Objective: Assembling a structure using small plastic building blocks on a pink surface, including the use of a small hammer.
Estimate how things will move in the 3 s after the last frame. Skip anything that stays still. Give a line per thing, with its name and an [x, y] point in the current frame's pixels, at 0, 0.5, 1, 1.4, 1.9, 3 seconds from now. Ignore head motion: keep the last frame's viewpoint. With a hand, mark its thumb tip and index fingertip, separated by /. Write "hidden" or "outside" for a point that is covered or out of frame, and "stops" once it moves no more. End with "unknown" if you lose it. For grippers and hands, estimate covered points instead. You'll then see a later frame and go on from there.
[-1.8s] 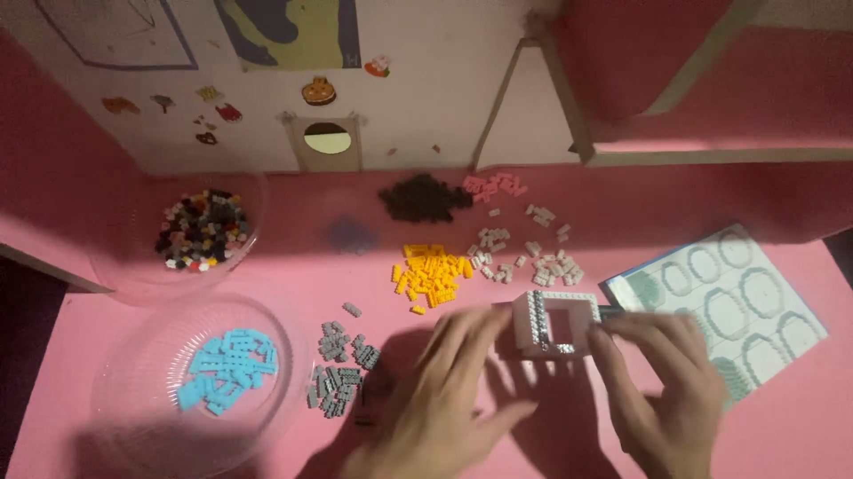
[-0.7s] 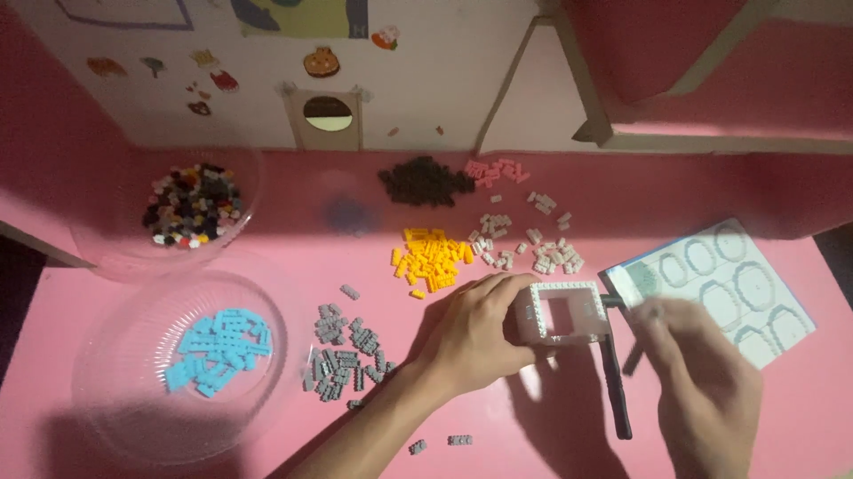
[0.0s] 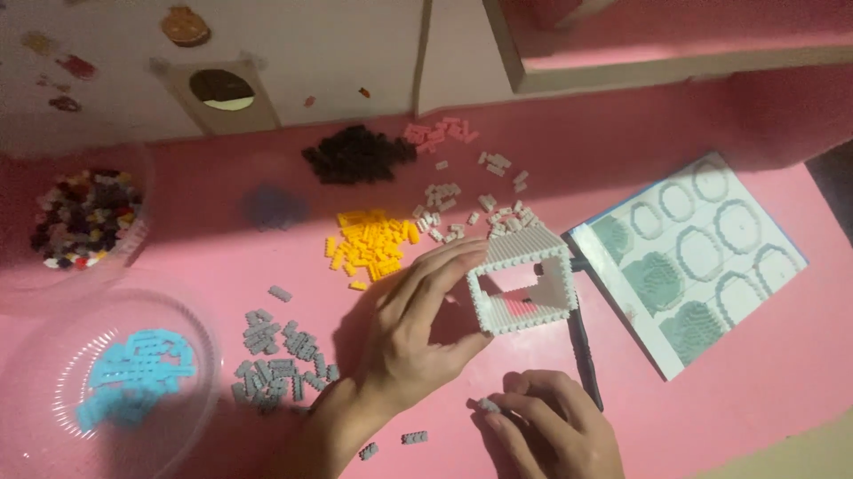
white hollow block structure: [522, 282] [508, 287] [366, 462] [399, 355] [394, 382] [380, 398]
long thin gray brick: [489, 404] [475, 386] [484, 387] [491, 387] stops
left hand: [491, 317]/[477, 257] [503, 332]/[464, 254] [351, 468]/[324, 425] [426, 401]/[350, 340] [426, 471]/[359, 402] [389, 434]/[384, 418]
right hand: [478, 407]/[491, 405] [476, 388]/[481, 370] [442, 332]/[439, 321] [477, 224]/[486, 234] [457, 277]/[469, 281] [462, 294]/[457, 277]

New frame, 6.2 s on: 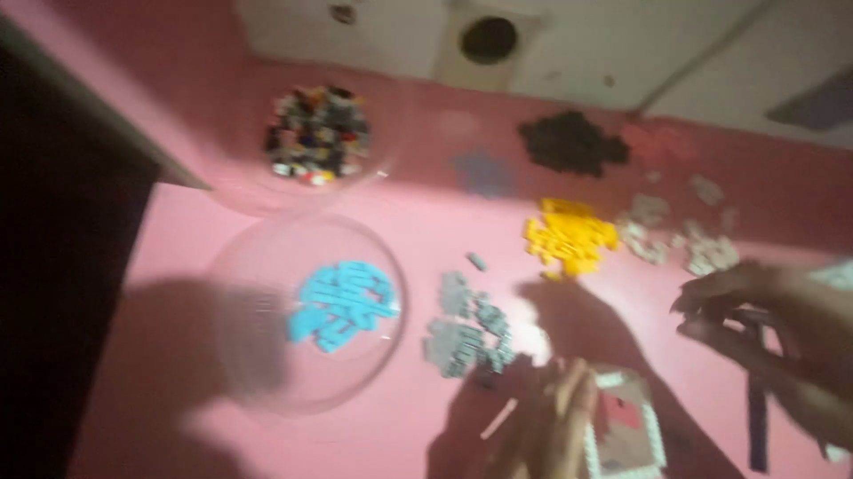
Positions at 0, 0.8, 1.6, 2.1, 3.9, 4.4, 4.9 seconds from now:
white hollow block structure: [621, 423] [614, 413] [608, 398] [618, 402] [629, 392] stops
clear bowl of multicolored bricks: [309, 136] [309, 136] [309, 136] hidden [297, 124] [554, 137] [762, 329]
left hand: [672, 392]/[672, 324] [623, 467]/[580, 356] [620, 445]/[569, 346] [622, 469]/[576, 394] unknown
right hand: [684, 329]/[672, 319] [707, 391]/[704, 376] [722, 394]/[708, 375] outside/[660, 469] [360, 99]/[403, 71] [631, 139]/[635, 125] [801, 338]/[807, 337]

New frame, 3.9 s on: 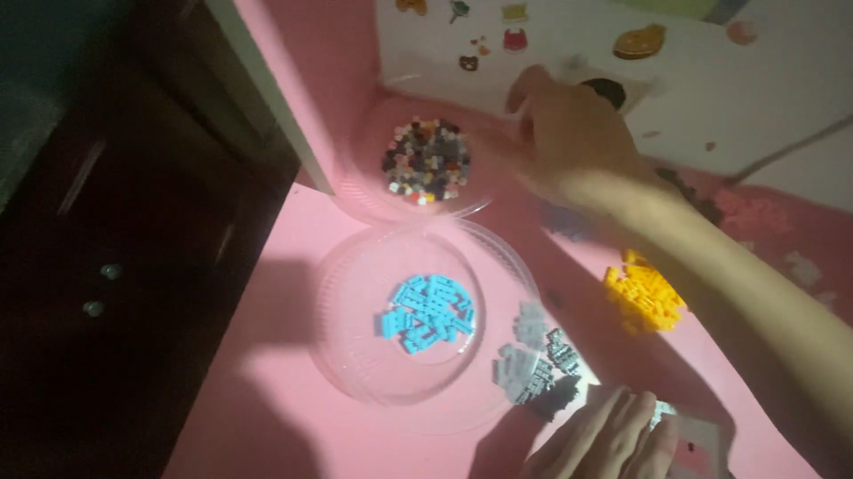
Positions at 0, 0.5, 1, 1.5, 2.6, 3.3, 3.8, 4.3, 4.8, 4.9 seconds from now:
clear bowl of multicolored bricks: [422, 160] [666, 211] [852, 429] outside stops
right hand: [476, 143]/[515, 121] [735, 218]/[739, 204] outside [805, 376]/[796, 360] outside [775, 386]/[750, 349] [754, 374]/[754, 338] [742, 376]/[716, 329] [746, 367]/[734, 315] [746, 380]/[743, 316]

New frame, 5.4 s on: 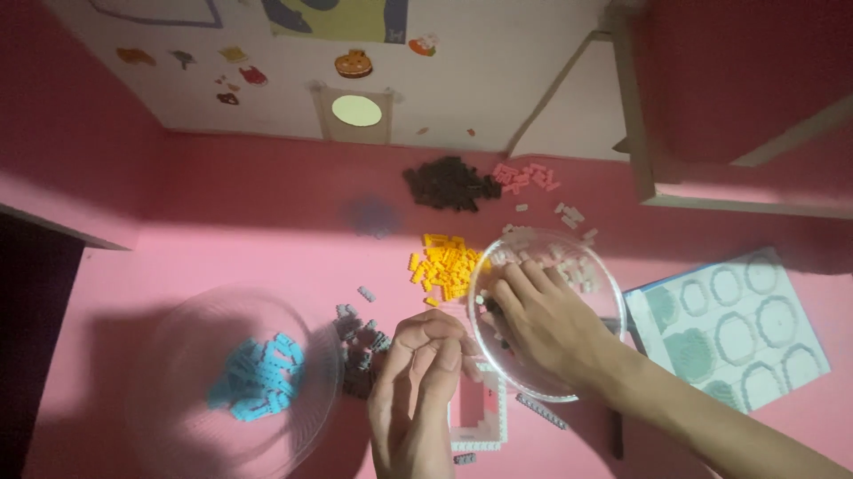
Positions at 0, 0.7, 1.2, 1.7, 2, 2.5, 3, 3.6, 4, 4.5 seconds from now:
handful of tiny multicolored bricks: hidden hidden hidden [569, 321] [566, 325] [539, 308] [539, 309] [537, 316] [536, 313] [538, 333]
left hand: [453, 346]/[462, 346] [443, 334]/[452, 332] [503, 286]/[534, 263] [555, 303]/[563, 304] [544, 283]/[558, 300] [514, 262]/[565, 238] [505, 263]/[557, 233] [514, 261]/[567, 237] [505, 264]/[558, 237] [514, 278]/[558, 266]
right hand: [483, 318]/[500, 310] [498, 337]/[495, 314] [561, 261]/[573, 294] [650, 272]/[593, 313] [625, 253]/[604, 308] [666, 292]/[631, 293] [635, 399]/[571, 324] [605, 392]/[554, 320] [595, 394]/[558, 335] [565, 318]/[560, 297]

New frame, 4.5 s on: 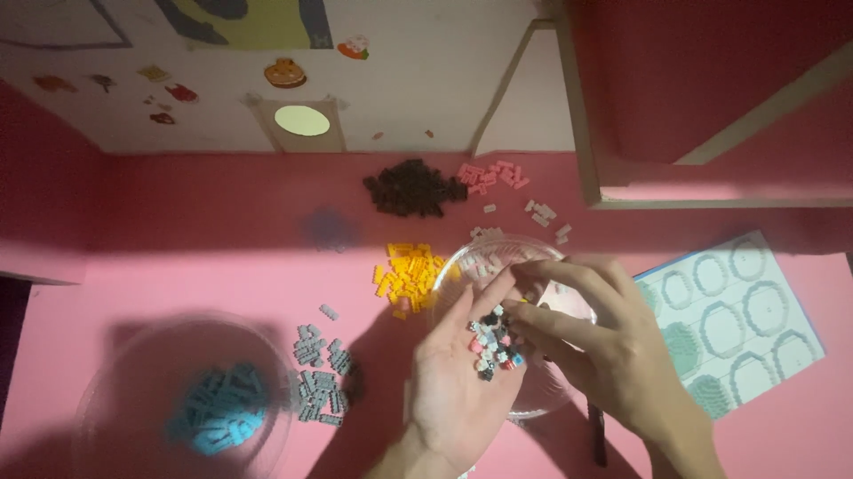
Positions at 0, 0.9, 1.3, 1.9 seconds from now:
right hand: [520, 327]/[510, 307] [571, 303]/[571, 287] [581, 328]/[601, 323] [579, 297]/[581, 294]

